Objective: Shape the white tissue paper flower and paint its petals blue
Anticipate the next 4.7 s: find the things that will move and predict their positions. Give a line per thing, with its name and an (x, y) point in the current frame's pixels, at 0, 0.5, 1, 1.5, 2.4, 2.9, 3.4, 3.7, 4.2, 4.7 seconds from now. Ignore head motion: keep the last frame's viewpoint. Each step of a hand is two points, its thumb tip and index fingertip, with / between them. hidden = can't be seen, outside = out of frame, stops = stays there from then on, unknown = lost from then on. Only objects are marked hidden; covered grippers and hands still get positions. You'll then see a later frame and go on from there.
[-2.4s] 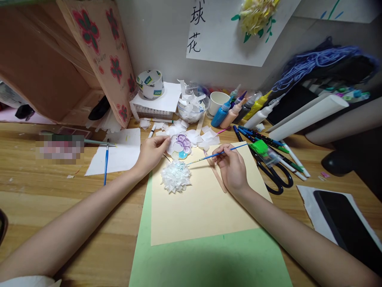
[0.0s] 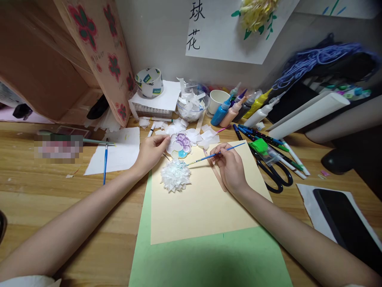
thin blue paintbrush: (215, 154) (217, 154) (218, 154) (217, 154) (218, 155) (219, 154) (219, 155) (222, 149) (219, 152) (221, 153)
right hand: (220, 148)/(218, 153) (222, 148)/(221, 153) (223, 148)/(221, 152) (223, 148)/(221, 152) (224, 150)/(221, 152) (225, 149)/(223, 152) (226, 150)/(223, 154) (224, 146)/(219, 149) (216, 150)/(213, 152) (229, 148)/(226, 153)

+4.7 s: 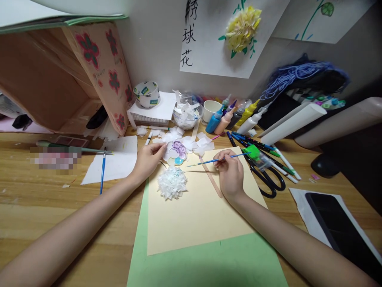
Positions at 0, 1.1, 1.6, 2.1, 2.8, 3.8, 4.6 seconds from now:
right hand: (223, 155)/(220, 160) (219, 156)/(217, 162) (219, 156)/(217, 163) (213, 156)/(209, 160) (221, 151)/(216, 160) stops

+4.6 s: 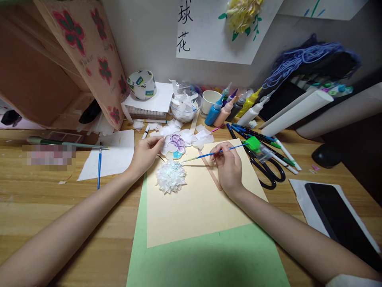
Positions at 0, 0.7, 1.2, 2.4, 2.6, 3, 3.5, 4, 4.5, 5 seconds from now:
right hand: (222, 143)/(217, 153) (219, 145)/(215, 154) (216, 147)/(212, 153) (219, 146)/(214, 151) (216, 147)/(211, 151) (216, 148)/(210, 153) (218, 147)/(213, 153) stops

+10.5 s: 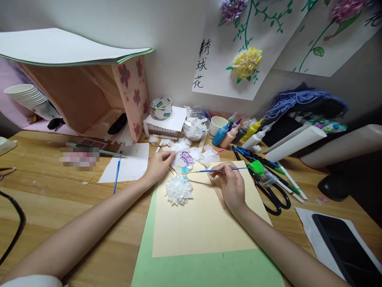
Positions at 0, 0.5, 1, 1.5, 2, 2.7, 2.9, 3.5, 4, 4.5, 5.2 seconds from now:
thin blue paintbrush: (220, 170) (213, 171) (216, 172) (221, 176) (219, 176) (220, 176) (220, 175) (218, 181) (218, 188) (217, 195) (216, 196)
right hand: (226, 164)/(218, 170) (222, 165)/(216, 170) (223, 167)/(217, 171) (225, 172)/(221, 175) (222, 172)/(219, 176) (223, 172)/(219, 176) (224, 171)/(220, 175) (221, 179)/(214, 180) (217, 189)/(209, 188) (213, 194)/(205, 195) (213, 195)/(204, 196)

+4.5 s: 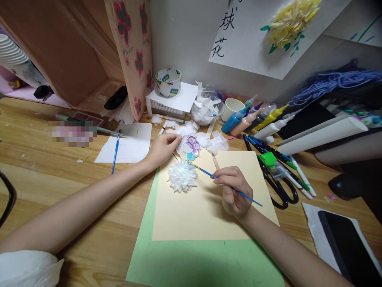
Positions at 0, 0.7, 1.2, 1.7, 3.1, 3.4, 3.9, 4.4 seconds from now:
thin blue paintbrush: (227, 185) (226, 186) (225, 186) (224, 186) (225, 187) (223, 188) (223, 187) (229, 166)
right hand: (222, 184)/(213, 184) (221, 185)/(212, 185) (221, 186)/(213, 185) (222, 186)/(213, 186) (222, 186)/(211, 185) (221, 187)/(211, 186) (222, 187)/(212, 186) (230, 167)/(218, 167)

